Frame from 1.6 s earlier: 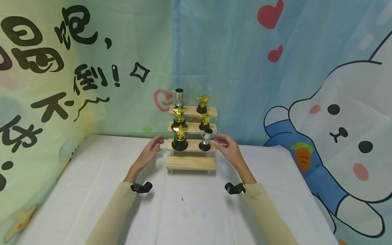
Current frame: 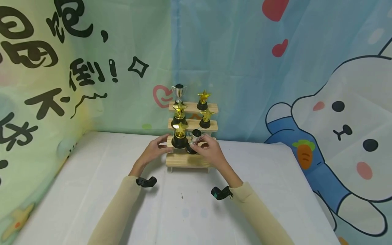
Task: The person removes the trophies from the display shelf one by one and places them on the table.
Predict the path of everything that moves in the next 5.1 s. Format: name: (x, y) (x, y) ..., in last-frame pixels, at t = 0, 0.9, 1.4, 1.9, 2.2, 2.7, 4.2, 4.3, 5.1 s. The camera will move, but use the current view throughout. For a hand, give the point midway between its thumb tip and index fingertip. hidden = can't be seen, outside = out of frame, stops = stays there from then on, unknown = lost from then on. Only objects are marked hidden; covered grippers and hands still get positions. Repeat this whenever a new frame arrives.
small silver cup trophy: (194, 142) (164, 170) (161, 178) (162, 184) stops
right hand: (200, 144) (173, 172) (170, 178) (171, 183) (171, 184) (169, 184) (213, 121) stops

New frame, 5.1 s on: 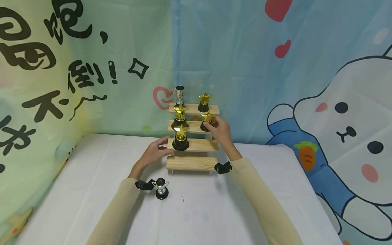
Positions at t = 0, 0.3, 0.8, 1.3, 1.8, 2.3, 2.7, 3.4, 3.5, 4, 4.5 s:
small gold star trophy: (207, 122) (207, 123) (206, 125) (204, 136) (197, 162) (193, 183) (192, 189) (192, 193) stops
right hand: (213, 123) (213, 124) (214, 125) (210, 137) (204, 161) (200, 181) (200, 186) (199, 191) (199, 191) (210, 180) (227, 134)

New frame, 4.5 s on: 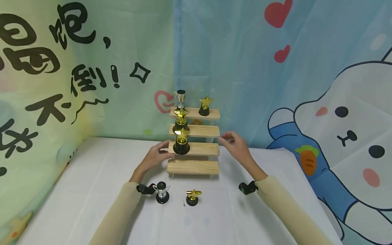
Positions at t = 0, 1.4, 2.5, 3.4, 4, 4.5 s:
small gold star trophy: (205, 105) (205, 106) (217, 117) (225, 172) (223, 196) (223, 198)
right hand: (227, 137) (211, 111) (222, 123) (230, 174) (227, 195) (228, 197)

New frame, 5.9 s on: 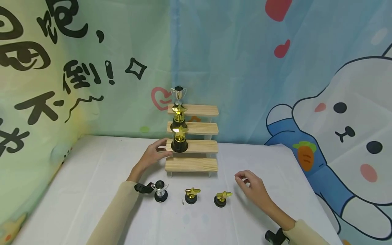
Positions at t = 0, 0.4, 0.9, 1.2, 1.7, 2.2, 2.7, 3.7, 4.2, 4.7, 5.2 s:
large gold star trophy: (179, 140) (179, 140) (179, 140) (179, 140) (179, 139) (179, 140) (179, 141) (174, 168) (166, 194) (160, 212) (158, 216)
right hand: (242, 175) (228, 157) (211, 147) (200, 140) (189, 140) (189, 141) (189, 142) (184, 169) (177, 194) (169, 208) (167, 212)

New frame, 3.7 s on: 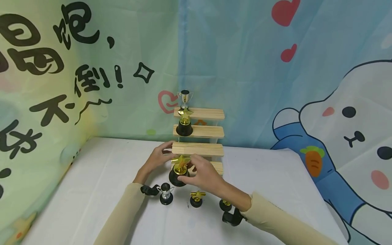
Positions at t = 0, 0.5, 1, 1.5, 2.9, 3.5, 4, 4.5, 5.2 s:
large gold star trophy: (180, 171) (171, 196) (165, 214) (163, 219) stops
large gold star trophy: (184, 122) (184, 122) (184, 122) (184, 122) (184, 122) (185, 122) (185, 122) (186, 126) (195, 154)
right hand: (189, 171) (183, 196) (174, 210) (173, 215) (202, 129) (193, 123) (192, 124) (194, 127) (204, 156)

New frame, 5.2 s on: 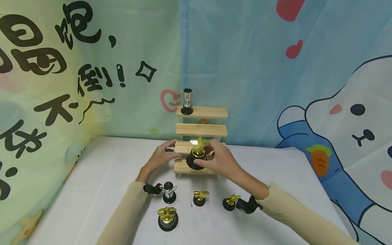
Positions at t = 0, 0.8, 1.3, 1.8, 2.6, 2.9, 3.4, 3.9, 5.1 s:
large gold star trophy: (198, 154) (205, 206) (201, 223) (200, 226) stops
right hand: (207, 155) (212, 202) (207, 217) (207, 221) (228, 173) (231, 141) (221, 120) (205, 108) (195, 110)

